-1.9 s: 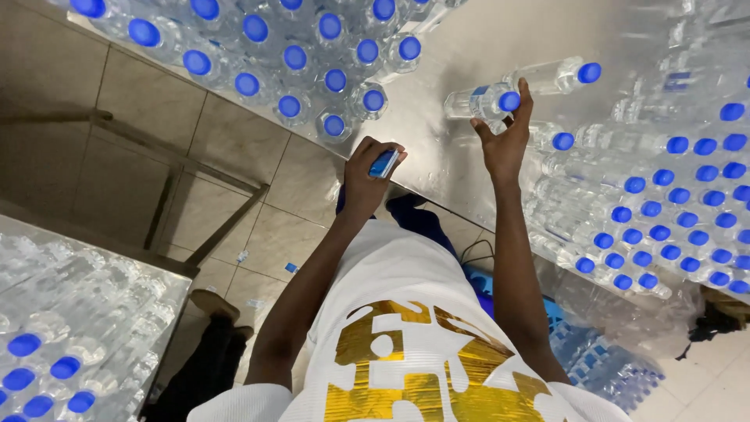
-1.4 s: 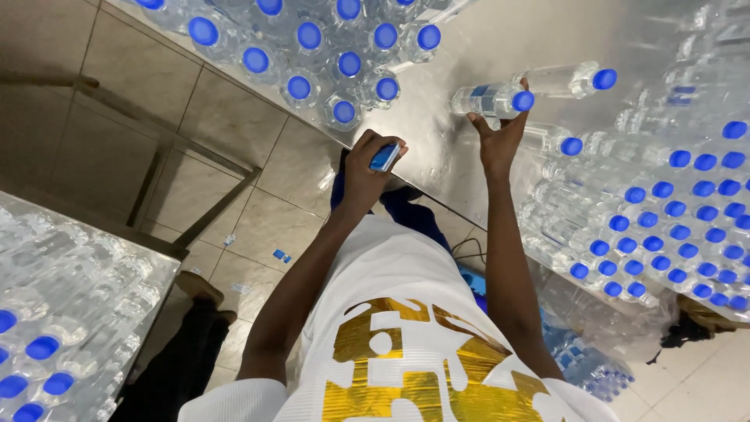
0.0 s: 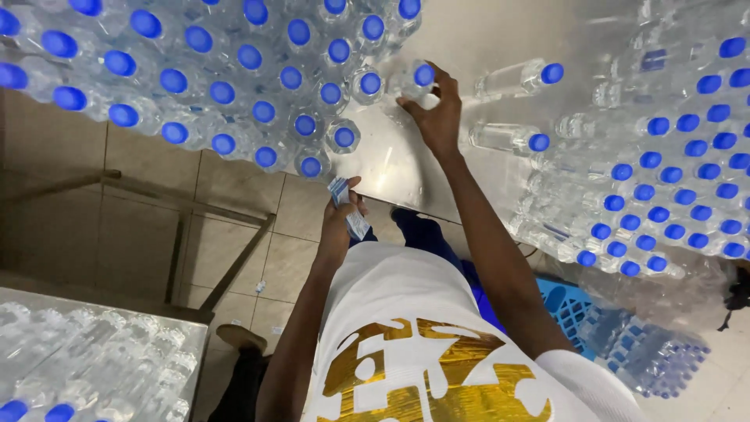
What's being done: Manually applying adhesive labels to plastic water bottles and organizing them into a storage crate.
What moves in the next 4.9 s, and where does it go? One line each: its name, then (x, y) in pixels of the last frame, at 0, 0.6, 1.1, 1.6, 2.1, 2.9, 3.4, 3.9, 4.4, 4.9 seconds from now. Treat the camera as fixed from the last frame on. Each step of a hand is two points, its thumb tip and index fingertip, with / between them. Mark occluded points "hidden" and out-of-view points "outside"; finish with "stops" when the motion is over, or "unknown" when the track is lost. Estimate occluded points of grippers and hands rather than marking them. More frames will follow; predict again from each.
stack of blue and white labels: (348, 207) (364, 208) (389, 200) (401, 193) (375, 186) (358, 194) (357, 193) (341, 202) (335, 216) (337, 215)
clear water bottle with blue cap: (412, 80) (394, 68) stops
clear water bottle with blue cap: (518, 80) (518, 80) (465, 101) (457, 115) (457, 115) (457, 115) (458, 111) (444, 109) (451, 111) (451, 113)
blue and white label: hidden hidden hidden (422, 184) (459, 154) (468, 114) (465, 105) (449, 105) (440, 112) (442, 113)
left hand: (355, 206)/(360, 180) (372, 201)/(382, 190) (406, 193)/(411, 183) (425, 192)/(416, 174) (407, 184)/(390, 186) (385, 185)/(377, 191) (383, 185)/(377, 192) (363, 192)/(359, 199) (353, 207)/(351, 206) (356, 203)/(354, 201)
right hand: (398, 99)/(426, 63) (489, 91)/(538, 59) (459, 112)/(488, 80) (425, 196)/(436, 153) (474, 154)/(484, 138) (492, 112)/(503, 101) (448, 121)/(489, 101) (440, 123)/(476, 76) (429, 128)/(449, 95) (447, 131)/(483, 89)

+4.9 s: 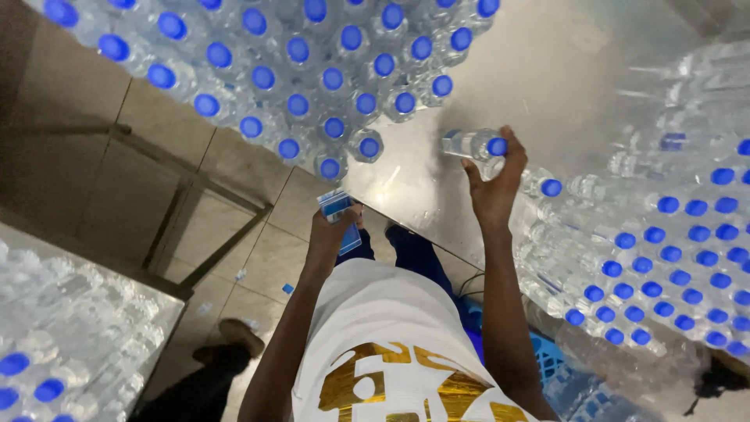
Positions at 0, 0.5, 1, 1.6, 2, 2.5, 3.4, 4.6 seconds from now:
stack of blue and white labels: (340, 218) (320, 241) (316, 242) (386, 212) (428, 214) (431, 209) (419, 214) (408, 207)
clear water bottle with blue cap: (473, 144) outside outside hidden hidden hidden hidden hidden
clear water bottle with blue cap: (534, 184) (534, 184) (534, 184) (518, 182) (505, 177) (516, 180) stops
blue and white label: (463, 143) (533, 8) hidden hidden hidden hidden hidden hidden
blue and white label: hidden hidden hidden hidden hidden (464, 228) (574, 195) (526, 184)
left hand: (361, 210)/(359, 208) (329, 236)/(328, 225) (323, 240)/(321, 227) (409, 220)/(401, 208) (453, 232)/(439, 205) (462, 239)/(447, 219) (444, 225)/(439, 220) (433, 218)/(426, 206)
right hand: (464, 160)/(507, 129) (545, 10)/outside outside (519, 210)/(535, 172) (505, 195)/(522, 160) (481, 230)/(487, 215) (566, 200)/(567, 185) (527, 194)/(537, 180)

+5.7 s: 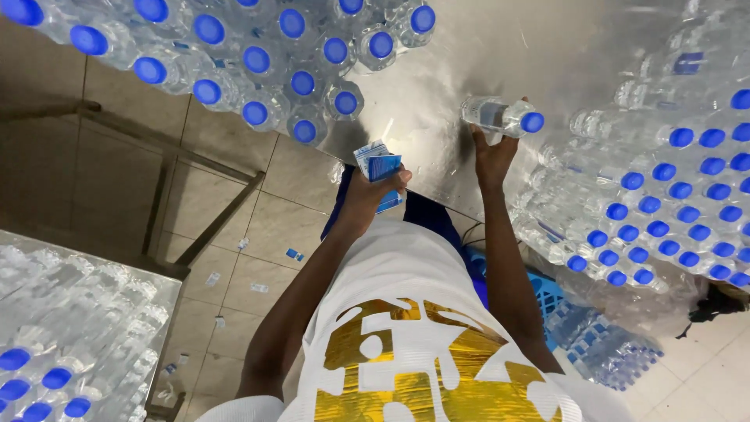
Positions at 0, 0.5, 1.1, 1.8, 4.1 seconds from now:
stack of blue and white labels: (381, 172) (377, 171) (358, 185) (359, 182) (357, 218)
clear water bottle with blue cap: (502, 116) (502, 115) outside outside hidden
blue and white label: (490, 114) (486, 112) outside hidden hidden
left hand: (410, 174)/(402, 177) (406, 175)/(399, 176) (370, 178)/(375, 177) (371, 176)/(372, 174) (374, 213)/(369, 216)
right hand: (470, 122)/(517, 97) (462, 121)/(496, 98) outside outside outside

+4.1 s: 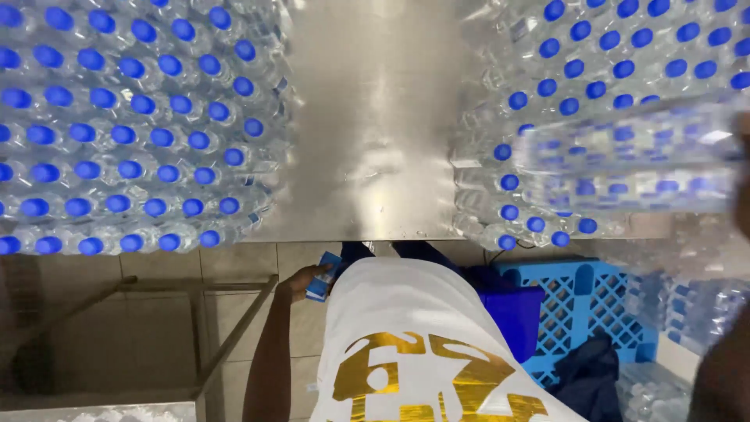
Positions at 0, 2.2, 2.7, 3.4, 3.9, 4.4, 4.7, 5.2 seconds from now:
stack of blue and white labels: (323, 277) hidden hidden (275, 298) (283, 266) (302, 242) (314, 248) (312, 235)
clear water bottle with blue cap: (627, 138) (379, 86) stops
clear water bottle with blue cap: (633, 190) (412, 133) stops
clear water bottle with blue cap: hidden (700, 150) outside (411, 172) (356, 138) stops
clear water bottle with blue cap: hidden hidden outside (413, 219) (341, 177) (337, 188) stops
blue and white label: hidden hidden hidden hidden hidden hidden (323, 224) (343, 205)
right hand: (695, 100)/(692, 114) (701, 146)/(726, 152) outside (444, 185)/(471, 163) (355, 142)/(376, 128) (353, 160)/(382, 124) (324, 223)/(326, 198) (359, 186)/(362, 178)

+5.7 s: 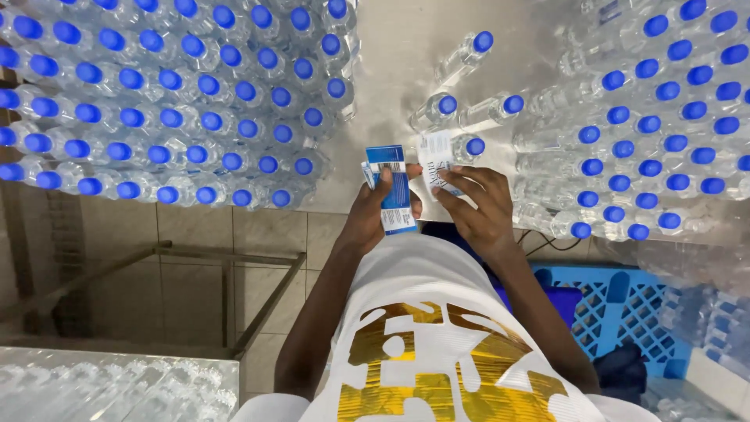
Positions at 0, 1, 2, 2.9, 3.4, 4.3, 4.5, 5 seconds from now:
stack of blue and white labels: (389, 188) (414, 208) (353, 195) (345, 204) (342, 211) (329, 238) (334, 237) (363, 209)
clear water bottle with blue cap: (464, 148) (464, 148) (464, 148) (450, 147) (460, 147) (371, 155) (328, 147) (327, 148)
blue and white label: (437, 163) (469, 198) (472, 150) (460, 145) (450, 149) (369, 158) hidden hidden
left hand: (386, 173)/(421, 173) (430, 199)/(432, 232) (361, 181)/(380, 181) (350, 188)/(370, 191) (344, 194)/(365, 198) (334, 230)/(349, 225) (341, 234)/(351, 227) (372, 213)/(368, 208)
right hand: (436, 192)/(433, 191) (481, 202)/(482, 169) (496, 135)/(496, 123) (452, 164)/(477, 131) (449, 167)/(464, 145) (377, 166)/(390, 130) (336, 160)/(337, 127) (416, 133)/(423, 115)

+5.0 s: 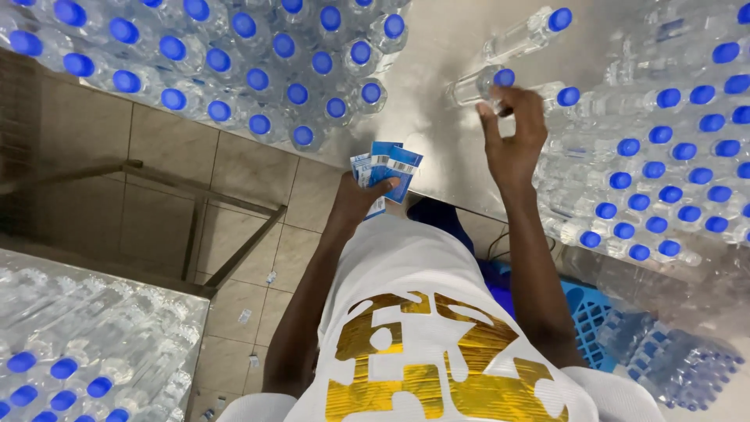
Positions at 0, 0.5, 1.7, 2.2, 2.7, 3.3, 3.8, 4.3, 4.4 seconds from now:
stack of blue and white labels: (386, 176) (381, 159) (397, 165) (381, 166) (387, 169) (373, 180) (366, 184) (355, 182) (354, 179)
clear water bottle with blue cap: (479, 87) (481, 88) (481, 88) (481, 88) (481, 89) (477, 89) (482, 90) (478, 89) (470, 75)
blue and white label: hidden (485, 176) (524, 104) (512, 77) (495, 81) (480, 87) (467, 94) (459, 92) (455, 83)
left hand: (396, 181)/(390, 176) (407, 163)/(405, 167) (424, 153)/(424, 147) (403, 158)/(406, 146) (408, 159)/(412, 150) (392, 170)/(395, 163) (384, 175)/(386, 172) (373, 172)/(377, 173) (372, 172)/(376, 168)
right hand: (473, 109)/(486, 91) (475, 178)/(481, 171) (529, 108)/(547, 98) (527, 93)/(529, 77) (496, 97)/(511, 76) (468, 100)/(522, 58) (450, 110)/(480, 77) (461, 98)/(500, 71) (451, 84)/(483, 61)

